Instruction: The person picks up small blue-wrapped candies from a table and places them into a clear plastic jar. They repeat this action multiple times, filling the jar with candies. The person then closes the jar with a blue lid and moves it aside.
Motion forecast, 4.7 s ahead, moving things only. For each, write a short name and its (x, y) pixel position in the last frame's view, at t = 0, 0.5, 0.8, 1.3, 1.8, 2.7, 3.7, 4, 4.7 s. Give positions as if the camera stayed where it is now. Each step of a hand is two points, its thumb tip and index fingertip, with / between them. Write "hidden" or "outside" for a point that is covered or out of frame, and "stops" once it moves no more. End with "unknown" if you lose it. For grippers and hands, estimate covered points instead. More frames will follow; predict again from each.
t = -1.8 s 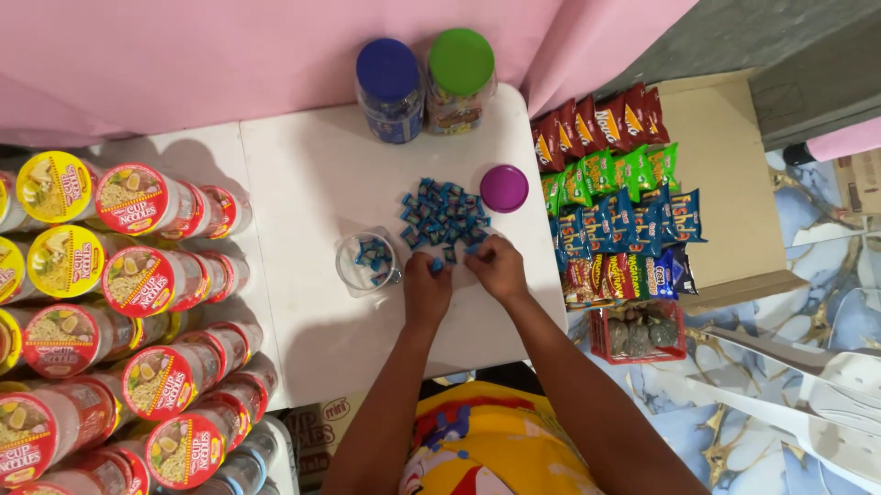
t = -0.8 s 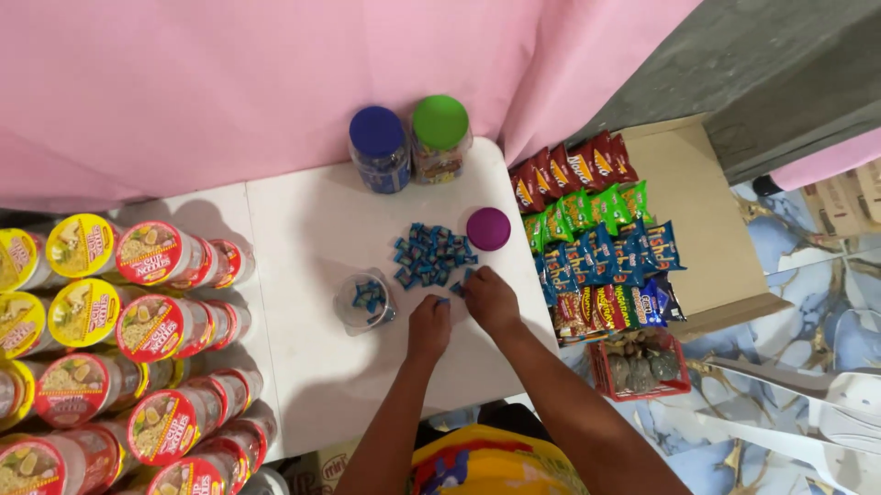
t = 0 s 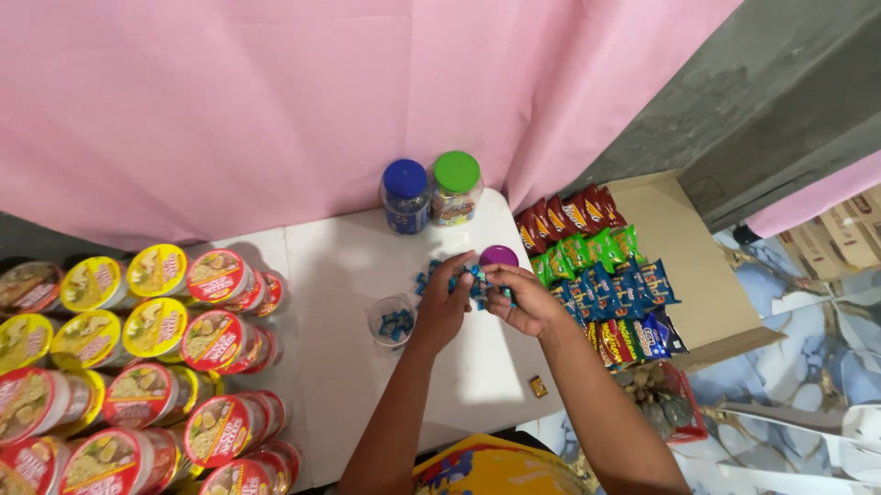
handful of blue-wrapped candies: (476, 276) (443, 265) (408, 278) (356, 313) (432, 301) (408, 305) (410, 293) (413, 288) (394, 309)
left hand: (468, 274)/(473, 256) (433, 263)/(428, 263) (401, 284)/(399, 288) (373, 311)/(367, 298) (419, 307)/(426, 294) (397, 309)/(394, 306) (403, 295)/(402, 293) (402, 289)/(403, 288) (402, 319)/(400, 291)
right hand: (493, 276)/(488, 270) (456, 257)/(454, 280) (420, 277)/(424, 293) (409, 300)/(406, 297) (445, 308)/(412, 278) (422, 304)/(416, 294) (421, 286)/(419, 288) (422, 280)/(423, 285) (423, 299)/(419, 298)

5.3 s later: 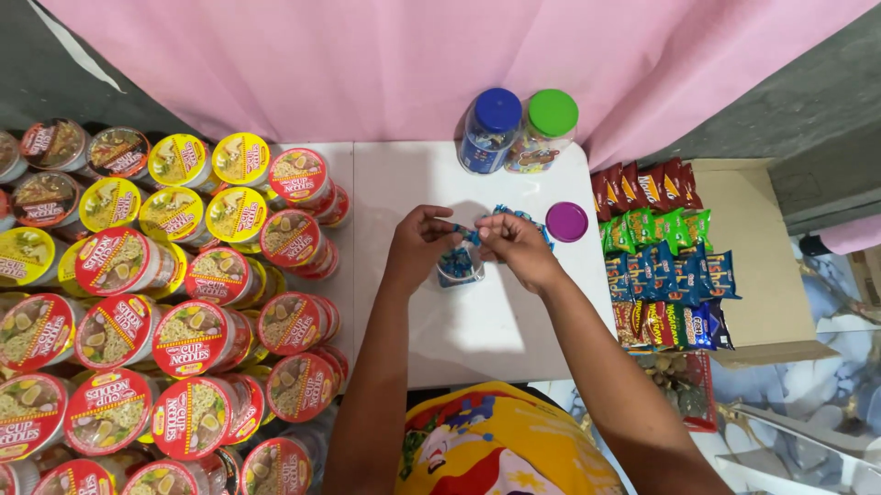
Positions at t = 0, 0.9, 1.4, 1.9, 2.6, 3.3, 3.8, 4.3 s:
left hand: (459, 239)/(450, 215) (455, 234)/(441, 226) (463, 241)/(452, 237) (445, 252)/(430, 238) (509, 285)/(510, 266) (523, 258)/(519, 245) (521, 256)/(520, 236) (533, 248)/(517, 244)
right hand: (483, 233)/(481, 231) (482, 230)/(480, 239) (504, 230)/(507, 248) (453, 298)/(474, 235) (517, 275)/(527, 258) (544, 261)/(554, 253) (541, 256)/(543, 243) (551, 245)/(554, 234)

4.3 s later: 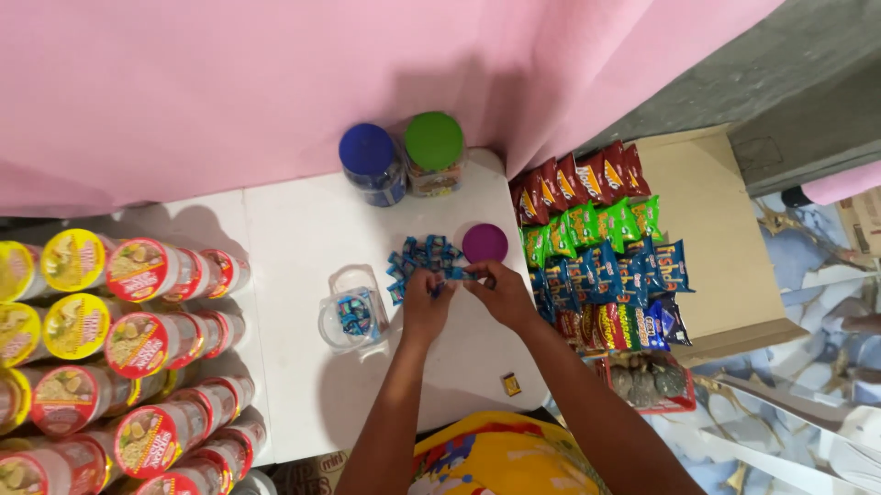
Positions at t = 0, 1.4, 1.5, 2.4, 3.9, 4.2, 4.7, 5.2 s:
handful of blue-wrapped candies: (456, 276) (353, 274) (343, 281) (319, 326) (342, 294) (340, 297) (330, 287) (360, 277)
left hand: (452, 286)/(433, 284) (334, 273)/(339, 271) (327, 285)/(332, 285) (317, 330)/(313, 325) (331, 292)/(336, 301) (322, 292)/(324, 291) (331, 294)/(334, 264) (351, 293)/(348, 278)
right hand: (467, 284)/(470, 270) (368, 269)/(373, 267) (358, 279)/(364, 279) (336, 329)/(349, 318) (356, 304)/(354, 290) (358, 297)/(360, 289) (357, 306)/(361, 288) (377, 279)/(378, 278)

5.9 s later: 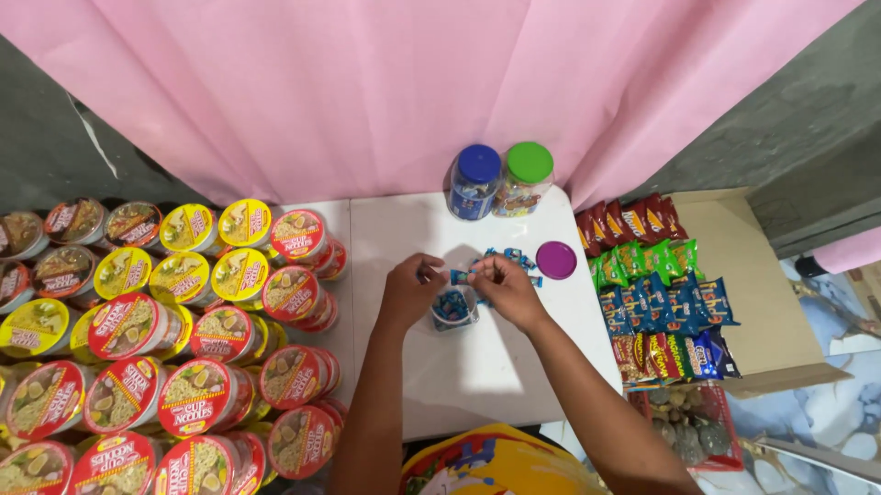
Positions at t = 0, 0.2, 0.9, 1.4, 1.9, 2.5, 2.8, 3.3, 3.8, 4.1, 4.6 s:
handful of blue-wrapped candies: (461, 276) (487, 284) (477, 274) (476, 266) (470, 285) hidden hidden hidden hidden hidden hidden
left hand: (447, 279)/(444, 270) (431, 279)/(426, 259) (470, 278)/(460, 253) (465, 267)/(459, 266) (469, 281)/(470, 274) (457, 295)/(453, 282) (489, 292)/(486, 283) (511, 316)/(504, 297) (496, 313)/(497, 292) (495, 312)/(499, 302) (506, 308)/(505, 297)
right hand: (472, 279)/(472, 273) (469, 286)/(476, 276) (489, 268)/(483, 276) (494, 259)/(486, 264) (482, 273)/(475, 269) (466, 299)/(472, 292) (516, 294)/(516, 294) (538, 305)/(535, 291) (534, 302)/(537, 285) (541, 291)/(542, 286) (531, 294)/(529, 281)

